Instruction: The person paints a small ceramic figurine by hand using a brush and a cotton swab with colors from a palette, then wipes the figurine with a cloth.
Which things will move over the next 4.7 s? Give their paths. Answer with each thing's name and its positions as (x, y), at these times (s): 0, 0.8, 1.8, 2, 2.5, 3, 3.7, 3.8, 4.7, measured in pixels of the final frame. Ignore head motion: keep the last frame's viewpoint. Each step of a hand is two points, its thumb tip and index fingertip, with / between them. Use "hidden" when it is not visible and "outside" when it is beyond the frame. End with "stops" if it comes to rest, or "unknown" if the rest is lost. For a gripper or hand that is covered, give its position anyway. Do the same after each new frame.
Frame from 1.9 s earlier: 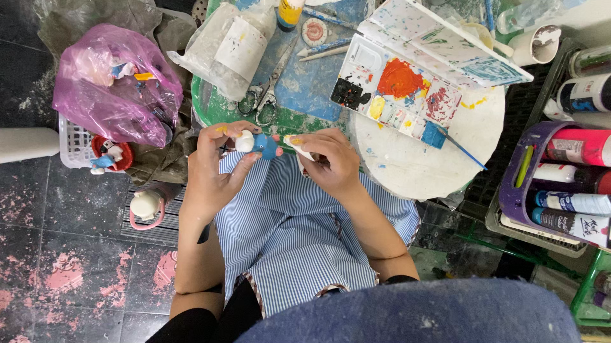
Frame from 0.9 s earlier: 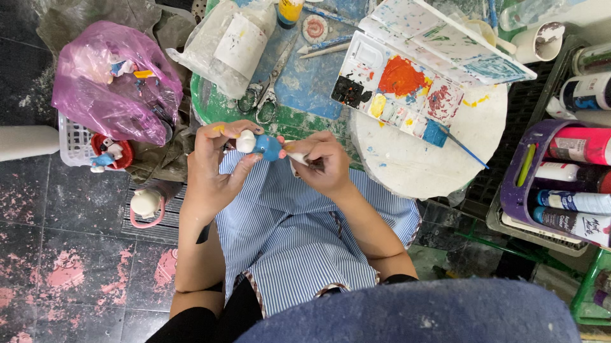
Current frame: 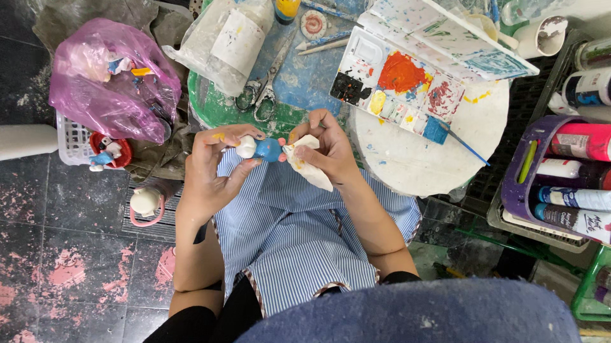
small blue and white ceramic figurine: (263, 149) (247, 141) (233, 135) (235, 135) (241, 137) (253, 148) (265, 158) stops
paint-stained white cloth: (307, 162) (311, 152) (296, 101) (297, 99) (307, 98) (297, 132) (303, 131) stops
left hand: (261, 163)/(234, 139) (245, 150)/(215, 129) (230, 144)/(200, 126) (231, 144)/(202, 125) (237, 146)/(209, 127) (252, 157)/(222, 138) (268, 171)/(245, 151) (272, 172)/(249, 152) (266, 170)/(238, 148)
right hand: (298, 150)/(312, 129) (314, 139)/(319, 122) (281, 124)/(279, 94) (281, 116)/(281, 97) (290, 126)/(282, 117) (285, 149)/(286, 143) (284, 155)/(283, 141) stops

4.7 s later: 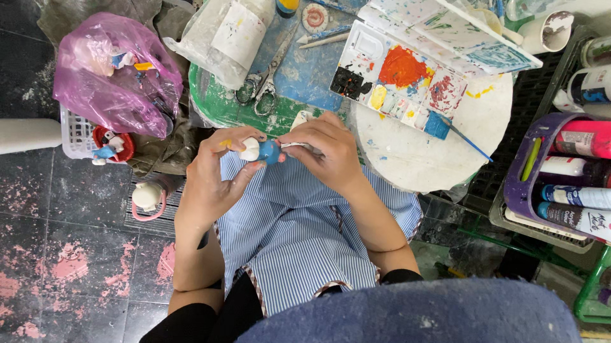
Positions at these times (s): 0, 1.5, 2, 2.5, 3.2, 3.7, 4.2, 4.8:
small blue and white ceramic figurine: (263, 151) (256, 144) (256, 147) (242, 141) (283, 151) (341, 156) (348, 162) (365, 178)
paint-stained white cloth: (302, 124) (301, 144) (312, 129) (314, 84) (311, 91) stops
blue-handled paintbrush: (464, 137) (464, 137) (464, 137) (464, 137) (464, 137) (455, 144) (475, 161) (477, 201)
left hand: (266, 164)/(238, 142) (256, 154)/(230, 131) (249, 150)/(229, 126) (236, 151)/(205, 133) (276, 161)/(251, 142) (329, 163)/(323, 143) (335, 170)/(327, 153) (349, 205)/(344, 206)
right hand: (283, 151)/(285, 140) (285, 150)/(284, 135) (280, 158)/(280, 153) (286, 101)/(285, 92) (457, 173)/(475, 169) (462, 157)/(471, 148) (472, 196)/(466, 189) (510, 226)/(495, 213)

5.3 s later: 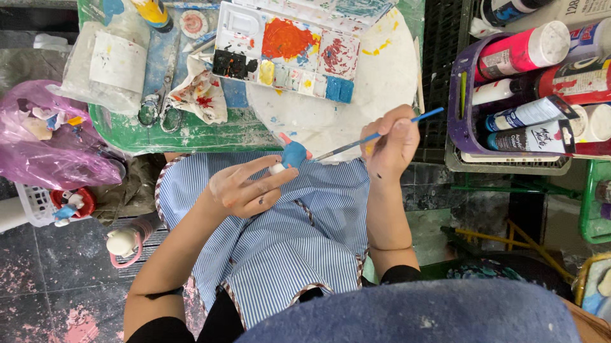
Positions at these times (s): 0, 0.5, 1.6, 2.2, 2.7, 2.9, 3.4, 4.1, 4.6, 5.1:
blue-handled paintbrush: (378, 134) (374, 128) (368, 116) (372, 114) (365, 113) (360, 99) (362, 175) (364, 184) (361, 178) (366, 182)
left hand: (279, 180)/(265, 189) (279, 173)/(265, 187) (281, 164)/(268, 168) (280, 162)/(264, 168) (280, 163)/(265, 170) (277, 164)/(265, 168) (276, 157)/(258, 166) (273, 164)/(258, 174) (274, 165)/(266, 185) (281, 177)/(260, 191)
right hand: (406, 122)/(387, 129) (396, 114)/(376, 122) (391, 96)/(369, 113) (402, 91)/(378, 108) (390, 89)/(366, 107) (386, 74)/(365, 93) (374, 184)/(355, 168) (375, 194)/(356, 185) (373, 192)/(354, 177) (382, 195)/(358, 181)

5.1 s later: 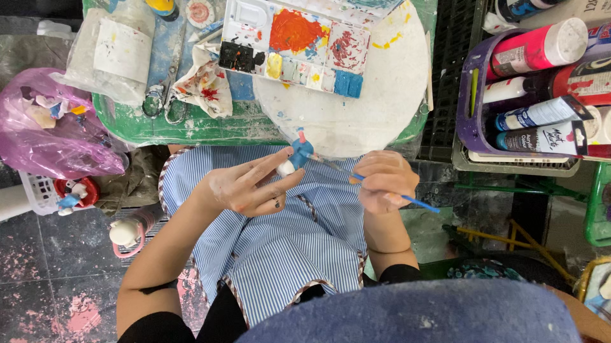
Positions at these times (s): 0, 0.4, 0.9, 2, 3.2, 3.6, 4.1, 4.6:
small blue and white ceramic figurine: (299, 154) (302, 158) (295, 146) (467, 91) (442, 118) (442, 118) (393, 116) (393, 103)
blue-handled paintbrush: (374, 184) (385, 179) (416, 135) (432, 160) (412, 161) (411, 167) (406, 165) (390, 135)
white folding paint palette: (297, 37) (297, 37) (297, 37) (297, 37) (311, 30) (361, 22) (395, 30) (395, 30)
round white turntable: (341, 76) (341, 76) (341, 76) (341, 76) (338, 71) (347, 70) (357, 69) (357, 69)
left hand: (287, 176)/(265, 190) (289, 187)/(264, 191) (280, 154)/(256, 163) (405, 75)/(433, 54) (290, 158)/(289, 139) (337, 149)/(342, 124) (351, 114)/(360, 96) (337, 99)/(346, 78)
right hand: (391, 197)/(366, 182) (405, 188)/(375, 175) (436, 146)/(437, 142) (454, 160)/(442, 159) (415, 157)/(413, 157) (410, 163)/(414, 163) (404, 162)/(407, 161) (383, 129)/(386, 128)

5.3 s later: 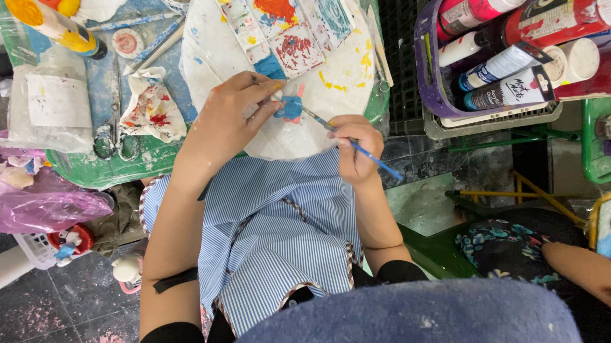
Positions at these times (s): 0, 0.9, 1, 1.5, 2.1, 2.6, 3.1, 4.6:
small blue and white ceramic figurine: (288, 107) (290, 105) (291, 105) (298, 113) (304, 127) stops
blue-handled paintbrush: (349, 142) (331, 155) (332, 151) (366, 136) (359, 159) (366, 131) (373, 138) (362, 109)
left hand: (279, 107)/(281, 84) (282, 108)/(281, 86) (285, 108)/(283, 86) (289, 116)/(295, 95) (285, 135)/(298, 113) (284, 135)/(297, 119) stops
right hand: (340, 133)/(340, 131) (321, 149)/(321, 147) (323, 145)/(324, 143) (364, 133)/(359, 131) (355, 155)/(349, 153) (362, 126)/(354, 127) (379, 132)/(369, 133) (362, 100)/(354, 108)

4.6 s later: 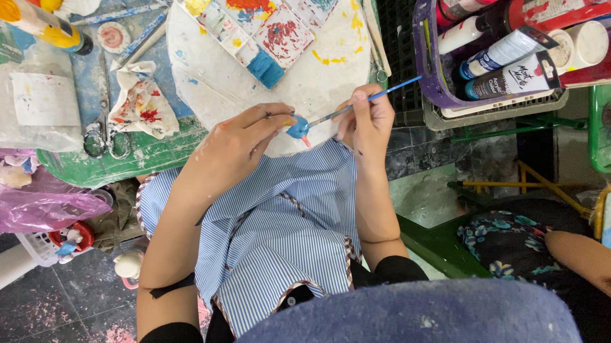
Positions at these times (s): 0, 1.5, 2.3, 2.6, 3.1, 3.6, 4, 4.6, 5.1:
small blue and white ceramic figurine: (296, 127) (295, 129) (290, 127) (286, 126) (283, 124) (282, 124) (280, 123) (272, 116) (260, 135)
blue-handled paintbrush: (362, 102) (363, 115) (362, 114) (367, 113) (351, 130) (344, 135) (354, 139) (360, 142) (350, 143)
left hand: (278, 132)/(291, 118) (279, 133)/(295, 118) (275, 132)/(287, 118) (271, 131)/(281, 116) (266, 132)/(275, 115) (264, 131)/(273, 115) (262, 131)/(271, 113) (256, 131)/(253, 105) (251, 153)/(240, 128)
right hand: (361, 93)/(354, 102) (343, 105)/(345, 114) (350, 102)/(348, 112) (370, 101)/(365, 104) (351, 122)/(344, 124) (345, 131)/(341, 130) (356, 136)/(352, 134) (363, 138)/(356, 138) (339, 138)/(339, 134)

